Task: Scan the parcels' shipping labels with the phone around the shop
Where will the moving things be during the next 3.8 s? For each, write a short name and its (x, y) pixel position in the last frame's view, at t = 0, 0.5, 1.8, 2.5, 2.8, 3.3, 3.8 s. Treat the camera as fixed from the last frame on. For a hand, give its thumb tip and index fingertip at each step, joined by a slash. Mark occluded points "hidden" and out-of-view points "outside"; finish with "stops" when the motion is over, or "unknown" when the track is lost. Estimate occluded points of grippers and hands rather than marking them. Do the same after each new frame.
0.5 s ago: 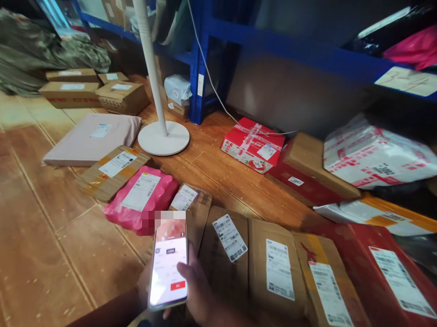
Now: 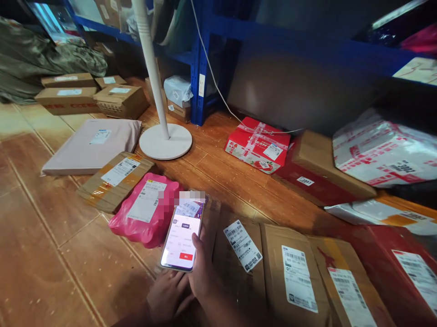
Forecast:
smartphone with lit screen: hidden (184, 235) (197, 245) (250, 229) (247, 233) (229, 236) (221, 231)
left hand: (193, 294)/(192, 281) (191, 293)/(191, 279) (190, 286)/(196, 275) (192, 283)/(196, 266) (192, 251)/(193, 235) (191, 237)/(192, 216) (191, 237)/(191, 220)

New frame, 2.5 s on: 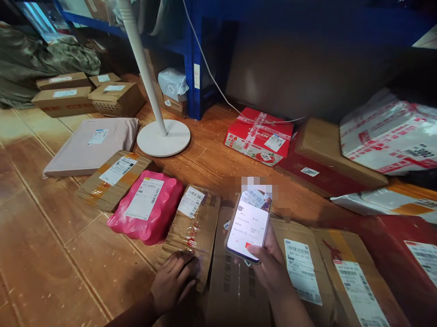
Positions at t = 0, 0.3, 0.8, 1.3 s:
smartphone with lit screen: (249, 224) (246, 228) (228, 231) (220, 227)
left hand: (193, 278)/(196, 261) (191, 247)/(192, 231) (192, 233)/(191, 212) (191, 233)/(191, 216)
right hand: (247, 240)/(253, 209) (243, 245)/(251, 211) (228, 245)/(234, 217) (216, 243)/(225, 212)

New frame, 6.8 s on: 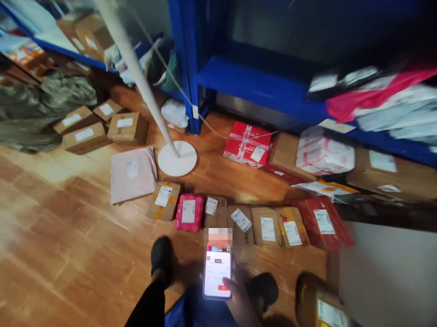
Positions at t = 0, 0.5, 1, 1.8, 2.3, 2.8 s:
smartphone with lit screen: (218, 270) (180, 234) (183, 229) (181, 230) (180, 228) (177, 233)
right hand: (226, 277)/(218, 255) (183, 235)/(185, 227) (188, 228)/(189, 221) (178, 242)/(185, 222) (177, 238)/(185, 220) (174, 246)/(182, 224)

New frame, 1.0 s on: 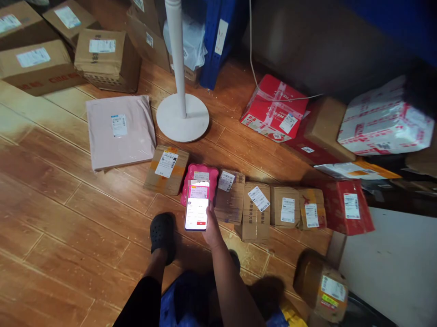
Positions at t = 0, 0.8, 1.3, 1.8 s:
left hand: (177, 228)/(178, 220) (178, 227)/(186, 225) unknown
right hand: (208, 205)/(203, 195) (198, 225)/(203, 198) (196, 219)/(202, 194) (191, 230)/(198, 199)

